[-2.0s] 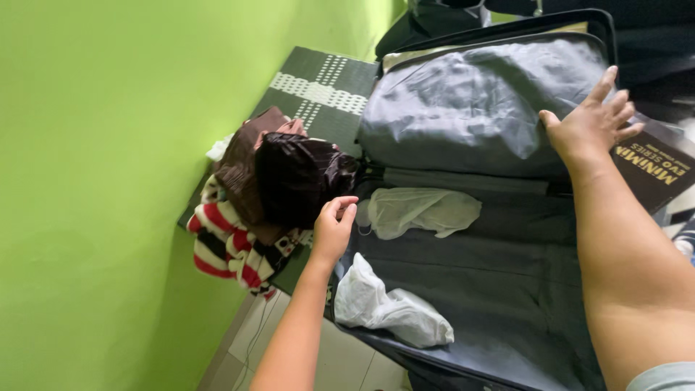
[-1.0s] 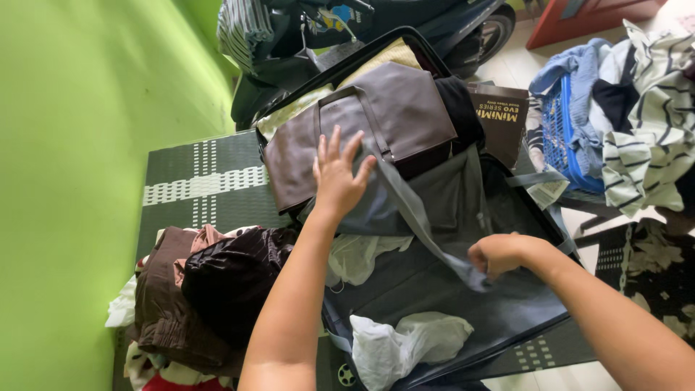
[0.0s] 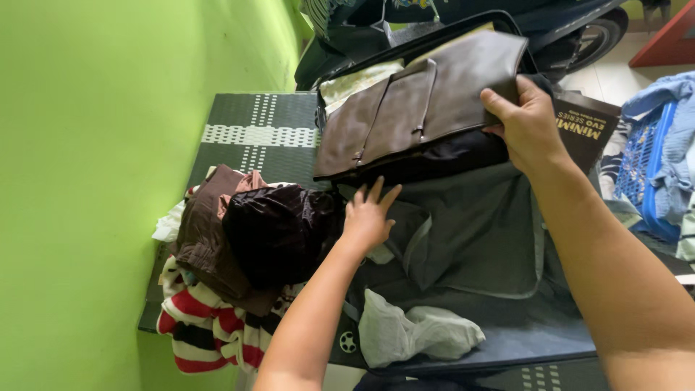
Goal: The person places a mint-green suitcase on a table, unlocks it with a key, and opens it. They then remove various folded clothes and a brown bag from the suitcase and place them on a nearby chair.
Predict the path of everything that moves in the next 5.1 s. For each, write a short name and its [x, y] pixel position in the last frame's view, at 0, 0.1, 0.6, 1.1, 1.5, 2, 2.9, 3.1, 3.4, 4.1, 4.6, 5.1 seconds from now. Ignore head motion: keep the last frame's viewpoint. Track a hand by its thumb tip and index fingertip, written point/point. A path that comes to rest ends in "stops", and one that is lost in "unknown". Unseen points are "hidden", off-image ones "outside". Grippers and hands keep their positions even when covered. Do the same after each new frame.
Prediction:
brown leather bag: [418, 109] [442, 111] [449, 181] [469, 199] [460, 197] [460, 200] [432, 245] [431, 258] [444, 269] [447, 258] stops
grey rolled sock ball: hidden hidden hidden hidden hidden [363, 232] [304, 174] [298, 139] stops
bundle of dark clothes: hidden hidden hidden [405, 149] [405, 149] [405, 149] [405, 149] [405, 149] [405, 149] [416, 142] [430, 161] [420, 175]
left hand: [390, 225]/[398, 186] [393, 227]/[397, 197] [312, 205]/[330, 202] [364, 235]/[371, 234] [360, 218]/[359, 215] [346, 255]/[344, 243] [306, 189]/[284, 163] [367, 223]/[357, 193] [399, 247]/[376, 212] [386, 230]/[372, 207] [401, 208]/[404, 174] [403, 213]/[396, 190]
right hand: [486, 91]/[485, 86] [521, 87]/[519, 72] [554, 218]/[546, 210] [415, 293]/[402, 224] [379, 265]/[388, 211] [390, 233]/[385, 214] [373, 318]/[372, 293] [381, 239]/[387, 214] [421, 227]/[421, 196] [419, 174]/[419, 134] [439, 209]/[427, 185] [438, 195]/[424, 178]

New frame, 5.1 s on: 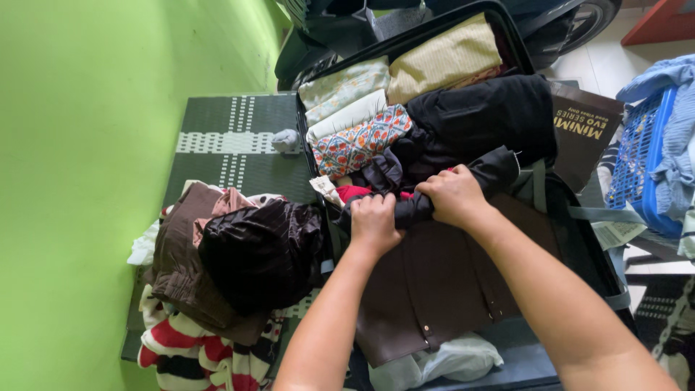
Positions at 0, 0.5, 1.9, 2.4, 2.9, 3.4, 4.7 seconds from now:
bundle of dark clothes: [418, 204] [407, 177] [401, 282] [407, 261] [388, 252] [389, 232] [491, 388]
bunch of pink, beige and black socks: hidden hidden [368, 199] [368, 199] [376, 179] [351, 186] [617, 282]
left hand: [399, 228]/[392, 204] [404, 221]/[378, 183] [392, 285]/[377, 252] [388, 271]/[372, 238] [389, 269]/[372, 233] [387, 271]/[375, 237] [440, 292]/[439, 272]
right hand: [437, 207]/[421, 189] [411, 182]/[378, 152] [398, 212]/[402, 182] [445, 194]/[460, 199] [382, 202]/[390, 169] [339, 206]/[366, 178] [656, 266]/[612, 271]

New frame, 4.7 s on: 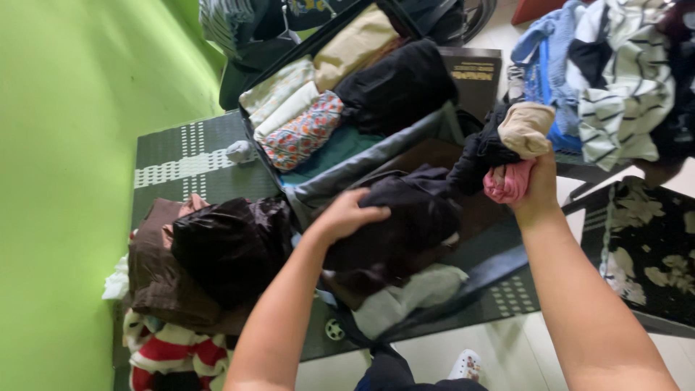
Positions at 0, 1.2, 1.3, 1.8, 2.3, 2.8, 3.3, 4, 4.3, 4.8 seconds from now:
bundle of dark clothes: [402, 223] outside outside outside [641, 69] outside outside outside outside outside
bunch of pink, beige and black socks: [507, 152] outside outside outside outside outside outside outside outside outside
white shirt with black stripes: [624, 92] [624, 92] [624, 92] [624, 92] [624, 92] [624, 92] [624, 92] [624, 92] [624, 92] [625, 38]
black garment with white logo: hidden [645, 120] [645, 120] [645, 120] [645, 120] [645, 120] [645, 120] [656, 120] [645, 130] [648, 95]
left hand: [387, 214]/[386, 203] outside outside outside [638, 104]/[623, 103] outside/[693, 61] [665, 145]/[687, 129] [649, 141]/[678, 129] [629, 139]/[661, 141] [647, 90]/[647, 91]
right hand: [536, 134]/[508, 150] outside outside outside outside/[678, 100] outside outside outside outside outside

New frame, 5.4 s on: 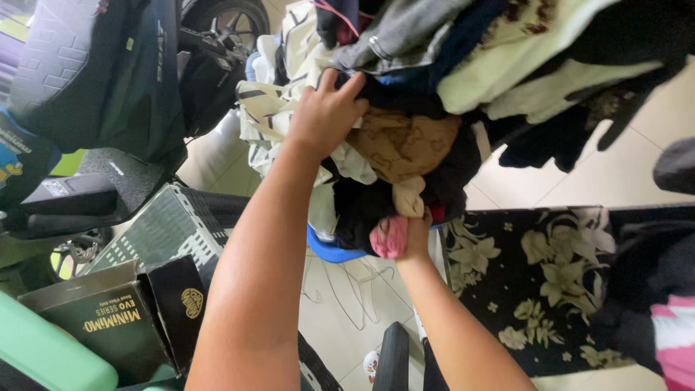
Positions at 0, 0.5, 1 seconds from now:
white shirt with black stripes: [282, 114] [309, 140] [317, 148]
black garment with white logo: [386, 96] [408, 140] [397, 182]
left hand: [359, 109]/[360, 102] [385, 185]/[390, 175] [381, 262]/[392, 246]
right hand: [423, 198]/[388, 219] [393, 201]/[395, 190] [379, 212]/[395, 160]

